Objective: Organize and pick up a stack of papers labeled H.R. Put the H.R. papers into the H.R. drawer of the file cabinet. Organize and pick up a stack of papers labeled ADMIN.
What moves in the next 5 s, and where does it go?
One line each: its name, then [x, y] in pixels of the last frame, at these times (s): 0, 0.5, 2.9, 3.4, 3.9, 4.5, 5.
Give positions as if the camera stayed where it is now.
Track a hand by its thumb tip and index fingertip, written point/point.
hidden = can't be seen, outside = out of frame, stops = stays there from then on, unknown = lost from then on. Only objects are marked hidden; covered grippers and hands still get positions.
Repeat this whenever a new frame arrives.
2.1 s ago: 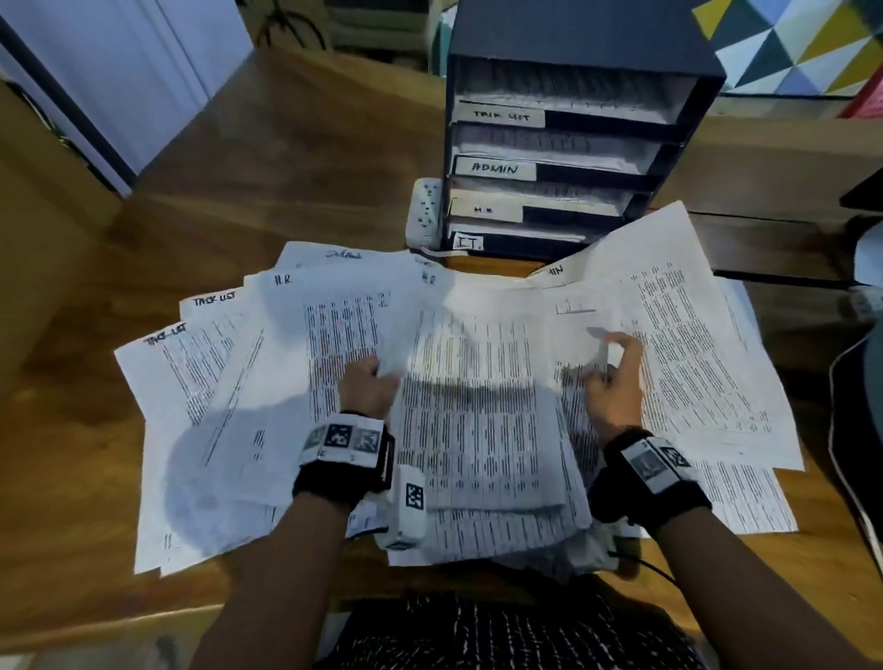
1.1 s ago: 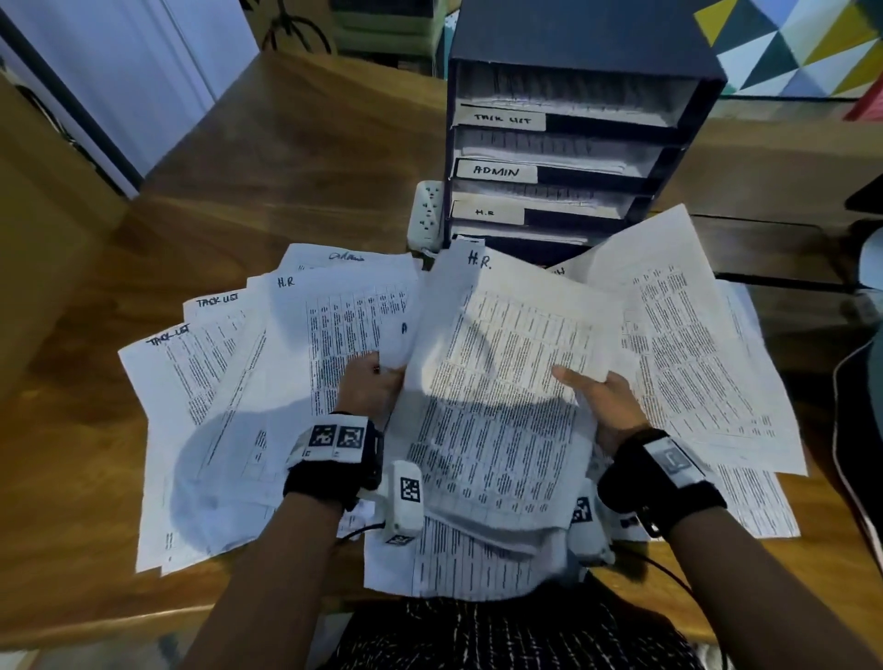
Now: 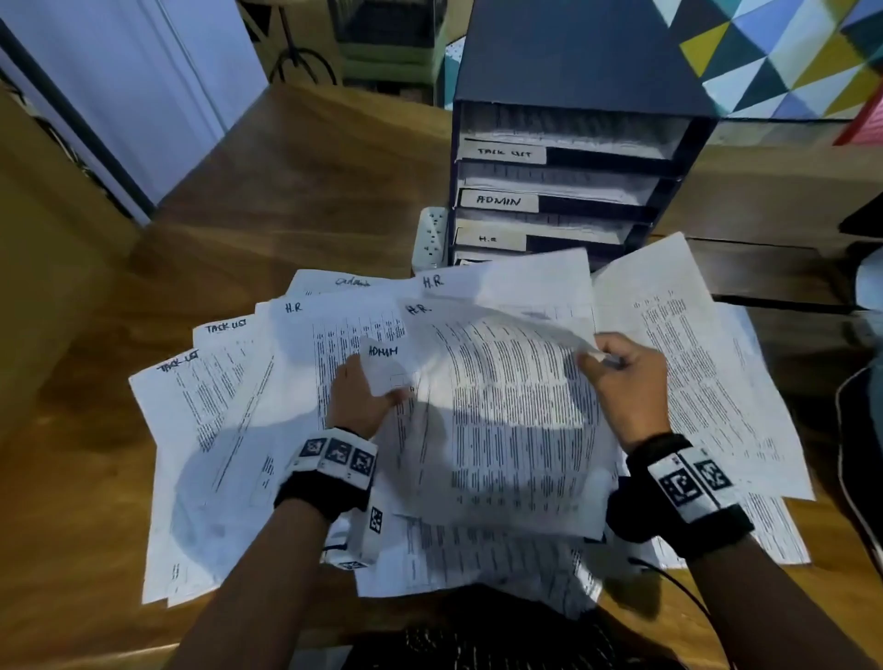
stack of papers labeled H.R.: [505, 407] [542, 159] [531, 225] hidden hidden hidden hidden
stack of papers labeled ADMIN: hidden [468, 459] [468, 459] [458, 466] [506, 446] [520, 457] [506, 488]
left hand: [422, 376]/[370, 361] [446, 210]/[409, 184] [472, 233]/[485, 215] [396, 355]/[384, 344] [437, 356]/[417, 360] [472, 389]/[456, 411] [383, 377]/[386, 381]
right hand: [574, 353]/[565, 339] [655, 157]/[718, 101] [580, 233]/[574, 220] [526, 386]/[527, 376] [565, 411]/[570, 428] [577, 420]/[589, 425] [567, 435]/[572, 446]

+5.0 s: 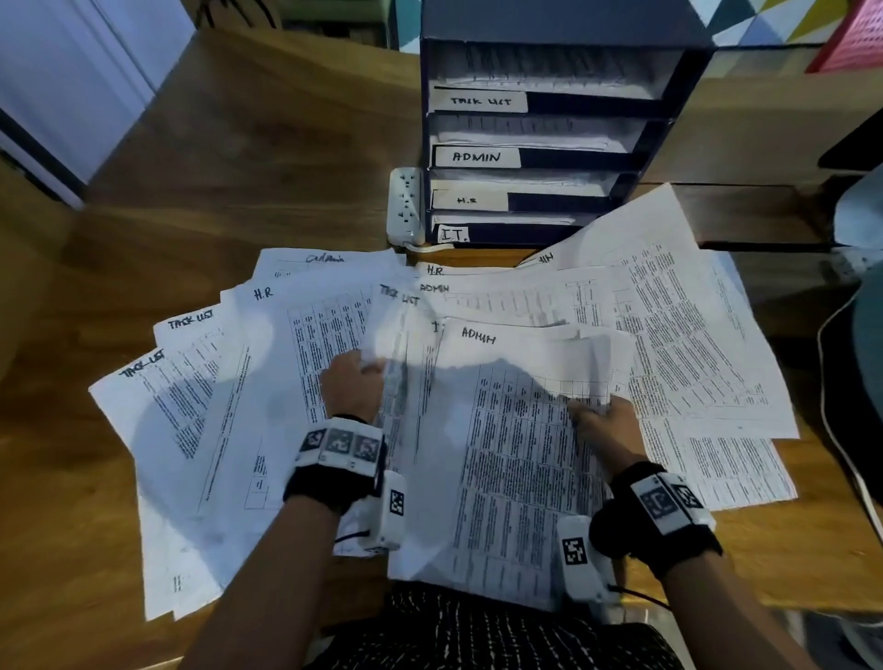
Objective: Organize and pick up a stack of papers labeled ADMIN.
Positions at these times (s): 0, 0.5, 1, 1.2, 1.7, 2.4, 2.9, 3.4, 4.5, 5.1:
stack of papers labeled ADMIN: [508, 459] [488, 469] [467, 486] [463, 483] [407, 445] [425, 428] [408, 443] [406, 416] [399, 453] [362, 450]
left hand: [371, 360]/[374, 363] [312, 346]/[327, 358] [382, 357]/[376, 374] [371, 399]/[391, 398] [308, 365]/[319, 375] [360, 364]/[356, 378] [364, 371]/[344, 377] [323, 338]/[354, 372] [318, 342]/[317, 349] [292, 397]/[299, 382]
right hand: [564, 400]/[569, 410] [549, 404]/[550, 402] [547, 419]/[528, 388] [535, 414]/[529, 405] [465, 375]/[479, 378] [521, 363]/[558, 344] [596, 192]/[581, 202] [478, 388]/[475, 392] [486, 400]/[491, 388] [445, 280]/[439, 295]

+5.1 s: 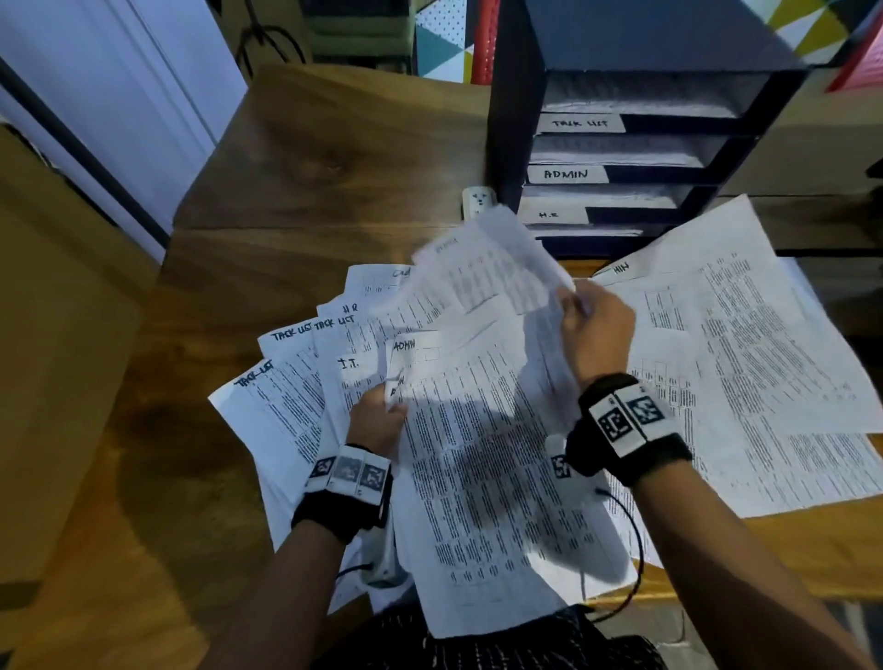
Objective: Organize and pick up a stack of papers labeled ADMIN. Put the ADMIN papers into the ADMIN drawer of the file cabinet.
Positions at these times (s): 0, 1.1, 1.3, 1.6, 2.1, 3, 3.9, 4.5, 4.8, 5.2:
stack of papers labeled ADMIN: [490, 449] [498, 451] [517, 445] [538, 448] [511, 417] [596, 248] [632, 243] [626, 158] [612, 153] [620, 152]
left hand: [398, 403]/[397, 389] [424, 382]/[411, 407] [409, 373]/[392, 407] [401, 392]/[393, 381] [444, 357]/[438, 342] [490, 277]/[466, 251] [565, 233]/[550, 236] [564, 179]/[550, 175] [580, 181]/[556, 150] [580, 218]/[557, 184]
right hand: [566, 284]/[556, 300] [579, 388]/[576, 406] [622, 386]/[619, 394] [664, 412]/[650, 404] [590, 369]/[588, 370] [686, 300]/[737, 256] [716, 269]/[710, 255] [686, 182]/[688, 174] [672, 162]/[670, 152] [693, 218]/[691, 199]

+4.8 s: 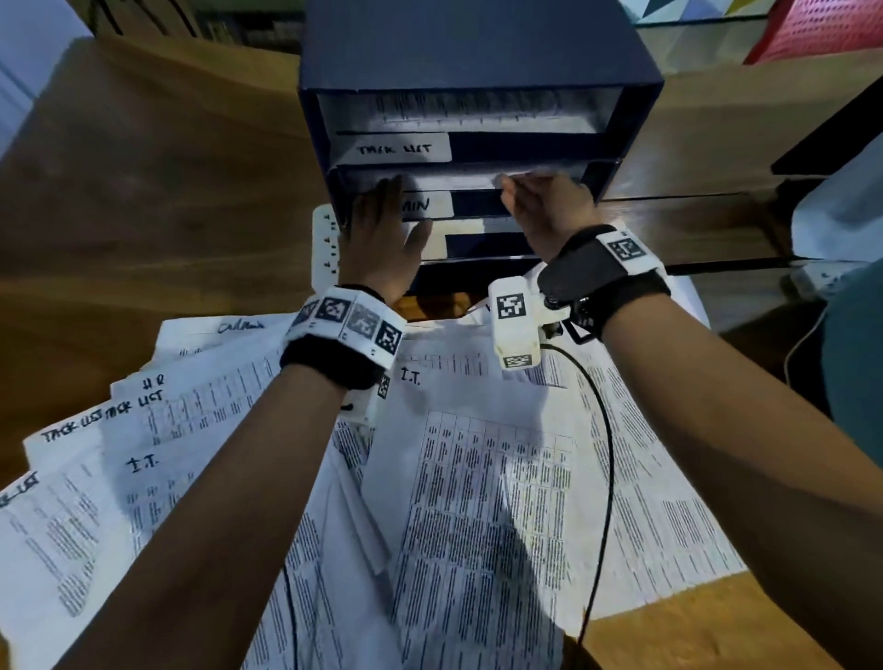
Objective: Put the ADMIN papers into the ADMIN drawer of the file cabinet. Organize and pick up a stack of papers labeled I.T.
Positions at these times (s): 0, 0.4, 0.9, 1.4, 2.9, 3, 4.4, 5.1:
stack of papers labeled I.T.: [472, 518] [472, 518] [500, 505] [446, 395] [403, 449] [409, 437] [396, 455] [371, 592]
single sheet labeled H.R.: hidden hidden hidden hidden hidden hidden [236, 415] [263, 411]
left hand: [418, 216]/[390, 173] [417, 266]/[391, 221] [429, 438]/[414, 424] [243, 426]/[221, 425] [188, 486]/[199, 452] [222, 488]/[232, 461] [234, 455]/[224, 497] [110, 420]/[125, 421]
right hand: [533, 184]/[524, 177] [553, 261]/[544, 241] [542, 444]/[558, 439] [520, 388]/[515, 397] [430, 477]/[442, 489] [433, 482]/[435, 488] [432, 488]/[435, 489] [425, 485]/[418, 476]

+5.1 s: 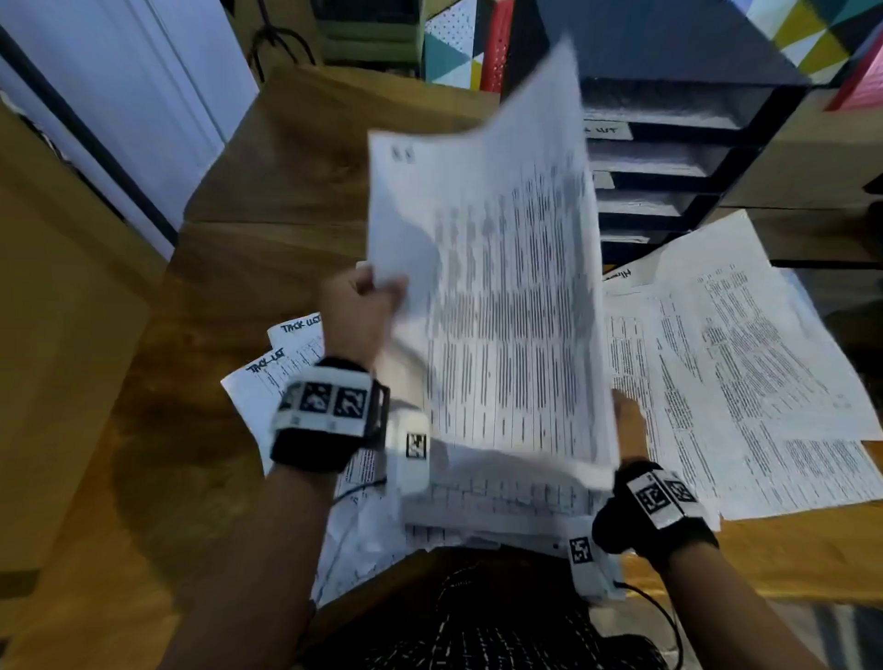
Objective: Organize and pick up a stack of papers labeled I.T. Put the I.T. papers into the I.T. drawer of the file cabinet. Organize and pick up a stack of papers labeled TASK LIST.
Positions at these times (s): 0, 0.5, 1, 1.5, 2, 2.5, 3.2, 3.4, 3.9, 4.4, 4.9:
stack of papers labeled I.T.: [517, 490] [705, 222] [678, 265] [699, 307] [639, 333] [627, 294] [607, 235] [612, 228] [606, 231] hidden hidden
stack of papers labeled TASK LIST: hidden hidden hidden hidden hidden hidden hidden hidden hidden [439, 362] [441, 405]
single sheet labeled H.R.: [494, 297] [482, 420] [469, 418] [469, 418] [469, 418] [469, 418] [469, 418] [469, 418] [485, 430] [533, 427] [552, 449]
left hand: [404, 282]/[408, 287] [400, 390]/[405, 386] [511, 276]/[539, 315] [599, 314]/[581, 286] [561, 321]/[552, 311] [550, 287]/[539, 290] unknown
right hand: [583, 392]/[570, 390] [802, 279]/[783, 297] [755, 304]/[756, 301] [751, 334]/[791, 316] [701, 349]/[705, 342] [691, 328]/[697, 320] [651, 268]/[649, 251] [642, 293]/[632, 274] [629, 372]/[637, 362] [569, 381]/[595, 357] [616, 403]/[616, 411]

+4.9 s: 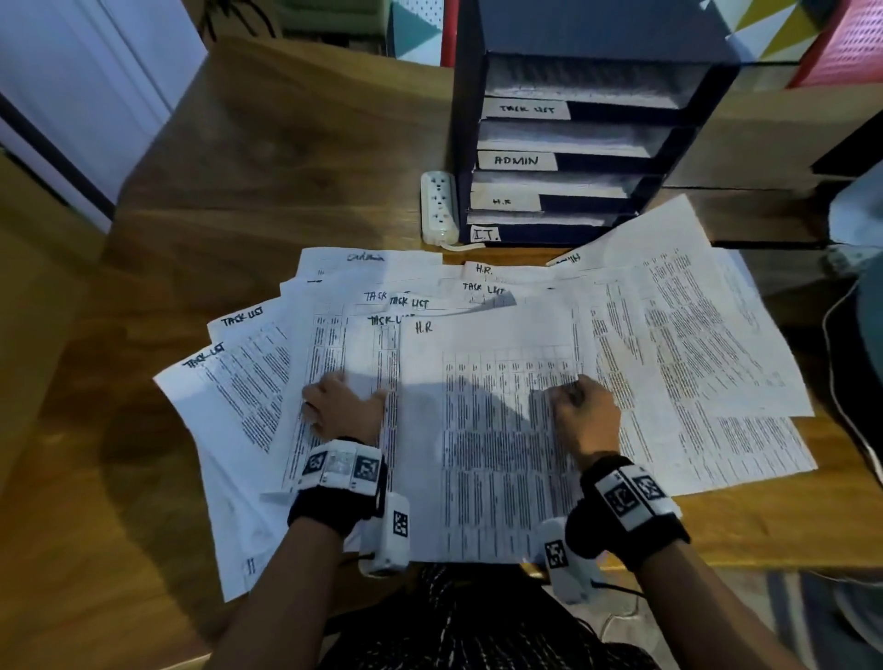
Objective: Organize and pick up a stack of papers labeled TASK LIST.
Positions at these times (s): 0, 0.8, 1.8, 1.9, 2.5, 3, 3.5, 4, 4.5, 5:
stack of papers labeled TASK LIST: [386, 394] [414, 355] [436, 346] [443, 364] [435, 418] [411, 401] [385, 426] [296, 278] [286, 185] [366, 287]
single sheet labeled H.R.: [490, 435] [492, 429] [508, 388] [508, 388] [508, 388] [508, 388] [508, 388] [452, 355] [406, 335] [395, 336]
left hand: [382, 390]/[337, 379] [410, 380]/[403, 375] [374, 310]/[376, 322] [383, 321]/[379, 338] [327, 377]/[294, 346] [366, 343]/[356, 353] [330, 371]/[328, 378] [240, 292]/[214, 251] [236, 209]/[256, 169] [331, 262]/[347, 278]
right hand: [555, 388]/[553, 396] [547, 418]/[562, 395] [498, 292]/[476, 303] [485, 354]/[488, 366] [494, 416]/[477, 397] [454, 369]/[452, 365] [472, 317]/[474, 271] [442, 283]/[439, 279] [393, 276]/[389, 271] [396, 254]/[398, 254]

